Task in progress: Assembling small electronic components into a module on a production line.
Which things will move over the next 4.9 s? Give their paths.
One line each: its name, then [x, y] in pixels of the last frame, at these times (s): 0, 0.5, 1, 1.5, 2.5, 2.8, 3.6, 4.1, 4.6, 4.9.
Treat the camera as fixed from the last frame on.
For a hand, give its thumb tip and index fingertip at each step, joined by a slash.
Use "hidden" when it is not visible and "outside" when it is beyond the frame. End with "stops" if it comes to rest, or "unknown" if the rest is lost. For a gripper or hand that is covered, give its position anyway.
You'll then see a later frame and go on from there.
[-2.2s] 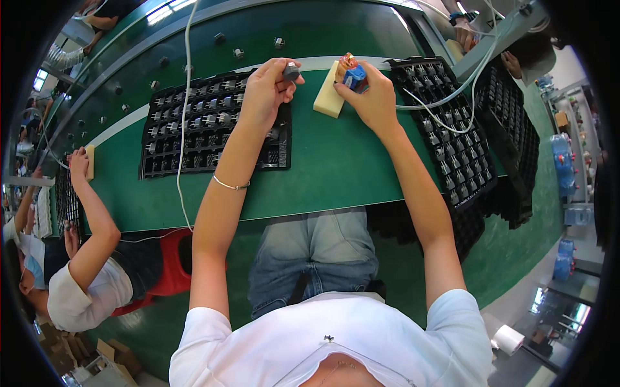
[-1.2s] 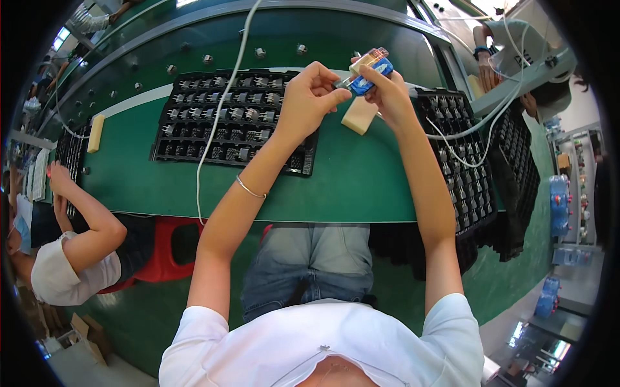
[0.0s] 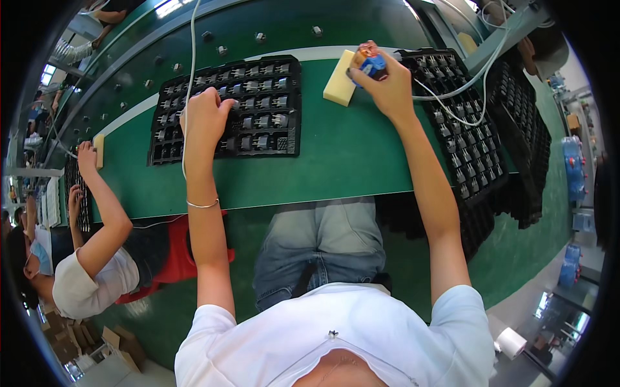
blue and clear clamp tool: [369, 64] [356, 64] [357, 64] [357, 63] [358, 65] [361, 65] [333, 12] [359, 48] [355, 66] [355, 66]
small gray pronged component: hidden hidden hidden [252, 68] [289, 57] [296, 59] [306, 60] [327, 64] [332, 73] [331, 73]
left hand: [231, 101]/[214, 108] [233, 99]/[213, 110] [237, 100]/[220, 107] [242, 60]/[241, 74] [282, 49]/[291, 51] [289, 49]/[298, 53] [302, 52]/[305, 58] [329, 67]/[322, 66] [337, 74]/[326, 75] [338, 75]/[325, 75]
right hand: [353, 71]/[364, 54] [343, 76]/[355, 58] [344, 76]/[355, 58] [344, 75]/[353, 61] [344, 77]/[355, 62] [346, 76]/[356, 62] [324, 23]/[337, 17] [347, 43]/[347, 48] [353, 58]/[345, 67] [353, 59]/[346, 67]

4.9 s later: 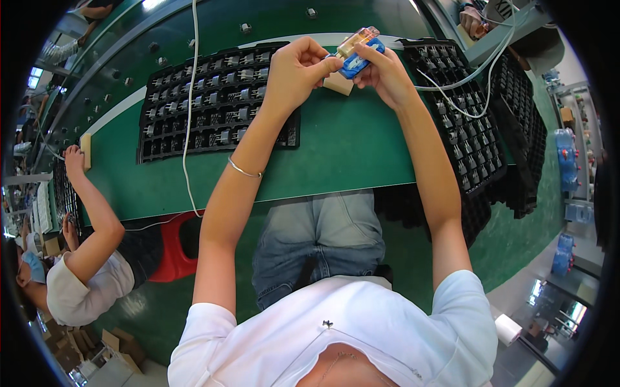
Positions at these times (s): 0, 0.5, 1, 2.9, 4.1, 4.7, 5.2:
blue and clear clamp tool: [359, 53] [359, 55] [359, 58] [364, 53] [365, 50] [331, 2] [377, 49]
small gray pronged component: [334, 60] hidden hidden hidden hidden hidden [318, 17]
left hand: [342, 62]/[327, 62] [340, 62]/[330, 62] [342, 60]/[334, 64] [342, 86]/[327, 76] [342, 88]/[329, 77] [337, 88]/[324, 79] [343, 62]/[340, 62]
right hand: [358, 46]/[350, 54] [357, 46]/[347, 55] [356, 50]/[344, 58] [351, 65]/[361, 39] [355, 60]/[362, 42] [327, 13]/[337, 6] [361, 46]/[373, 24]

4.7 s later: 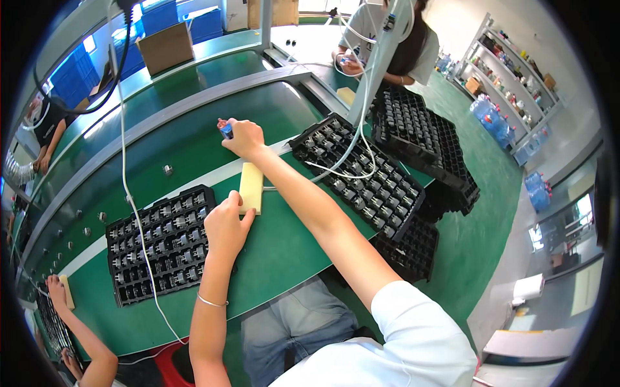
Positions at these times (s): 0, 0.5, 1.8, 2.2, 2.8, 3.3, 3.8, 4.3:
blue and clear clamp tool: [226, 129] [265, 167] hidden hidden [302, 144] [274, 160] [265, 166] [264, 166]
left hand: [251, 210]/[238, 207] [236, 204]/[233, 204] unknown
right hand: [226, 140]/[232, 130] [253, 171]/[255, 148] unknown

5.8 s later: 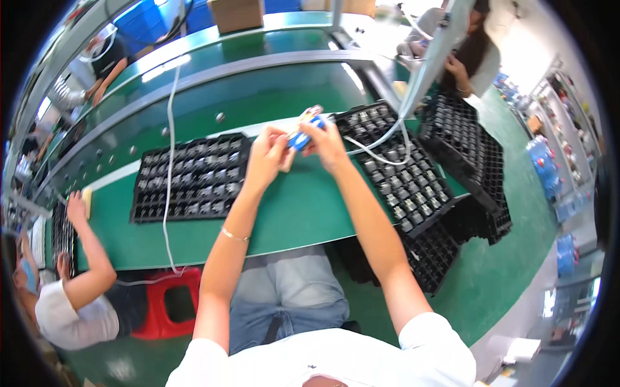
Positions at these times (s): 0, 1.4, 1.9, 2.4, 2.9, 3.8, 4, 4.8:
blue and clear clamp tool: [306, 130] [289, 135] [289, 134] [288, 135] [290, 135] [289, 136] [290, 136] [281, 97]
small gray pronged component: hidden hidden hidden hidden hidden [189, 195] [203, 161] [237, 141]
left hand: [282, 137]/[283, 139] [253, 130]/[259, 135] [224, 138]/[229, 144] [165, 195]/[153, 204] [186, 208]/[172, 215] [191, 197]/[183, 201] [205, 161]/[198, 161] [233, 136]/[239, 139]
right hand: [300, 124]/[297, 128] [280, 146]/[292, 134] [281, 144]/[293, 135] [281, 144]/[290, 132] [281, 146]/[291, 133] [280, 145]/[292, 135] [282, 144]/[294, 135] [272, 103]/[281, 100]

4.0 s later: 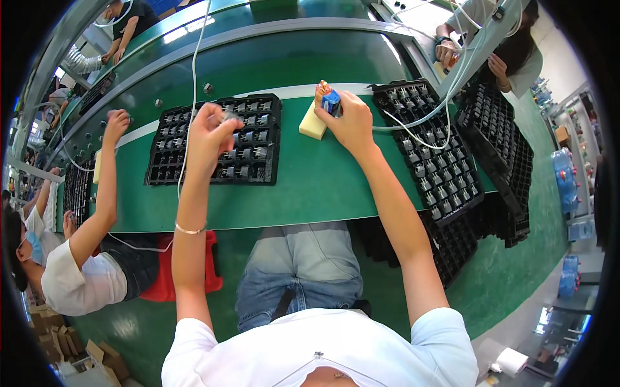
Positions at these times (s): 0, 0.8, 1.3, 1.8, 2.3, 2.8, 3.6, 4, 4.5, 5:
blue and clear clamp tool: [328, 100] [320, 59] [313, 71] [319, 114] [351, 103] [341, 97] [332, 97] [334, 98] [324, 61] [316, 74]
small gray pronged component: [231, 119] [267, 99] [274, 98] [299, 117] hidden hidden hidden hidden hidden hidden
small gray pronged component: hidden hidden hidden hidden hidden hidden [262, 85] [274, 96] [283, 97] [285, 98]
left hand: [234, 119]/[226, 118] [266, 95]/[272, 98] [277, 97]/[273, 100] [301, 118]/[297, 118] [271, 140]/[252, 138] [237, 168]/[219, 175] [264, 87]/[260, 84] [268, 89]/[279, 88] [276, 95]/[280, 96] [280, 96]/[283, 99]
right hand: [319, 108]/[332, 100] [310, 64]/[320, 62] [304, 66]/[304, 70] [316, 104]/[310, 105] [340, 101]/[346, 89] [328, 105]/[340, 90] [321, 106]/[333, 91] [322, 106]/[334, 93] [314, 68]/[324, 60] [303, 75]/[305, 74]

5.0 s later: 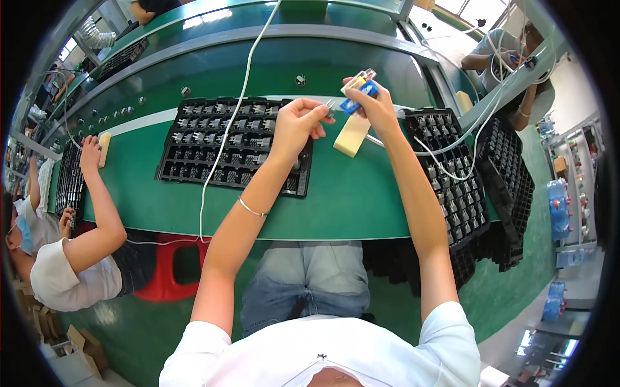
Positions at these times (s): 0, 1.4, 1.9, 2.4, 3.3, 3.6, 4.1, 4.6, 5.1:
blue and clear clamp tool: [359, 91] [372, 127] [375, 120] [370, 118] [369, 72] [373, 70] [355, 119] [369, 128] [373, 119]
small gray pronged component: [328, 110] [362, 139] hidden hidden hidden hidden [359, 89] stops
small gray pronged component: hidden hidden hidden [303, 98] [303, 108] [313, 107] [332, 124] [349, 131] hidden
left hand: [324, 107]/[325, 110] [344, 136]/[331, 131] [265, 155]/[245, 157] [306, 102]/[298, 95] [297, 102]/[301, 101] [310, 108]/[306, 106] [333, 130]/[325, 124] [330, 145]/[314, 142] [281, 156]/[261, 161]
right hand: [348, 89]/[348, 88] [372, 124]/[363, 124] [361, 125]/[373, 110] [358, 126]/[371, 113] [359, 78]/[370, 75] [360, 77]/[370, 73] [346, 118]/[345, 116] [365, 129]/[358, 123] [361, 128]/[373, 113]

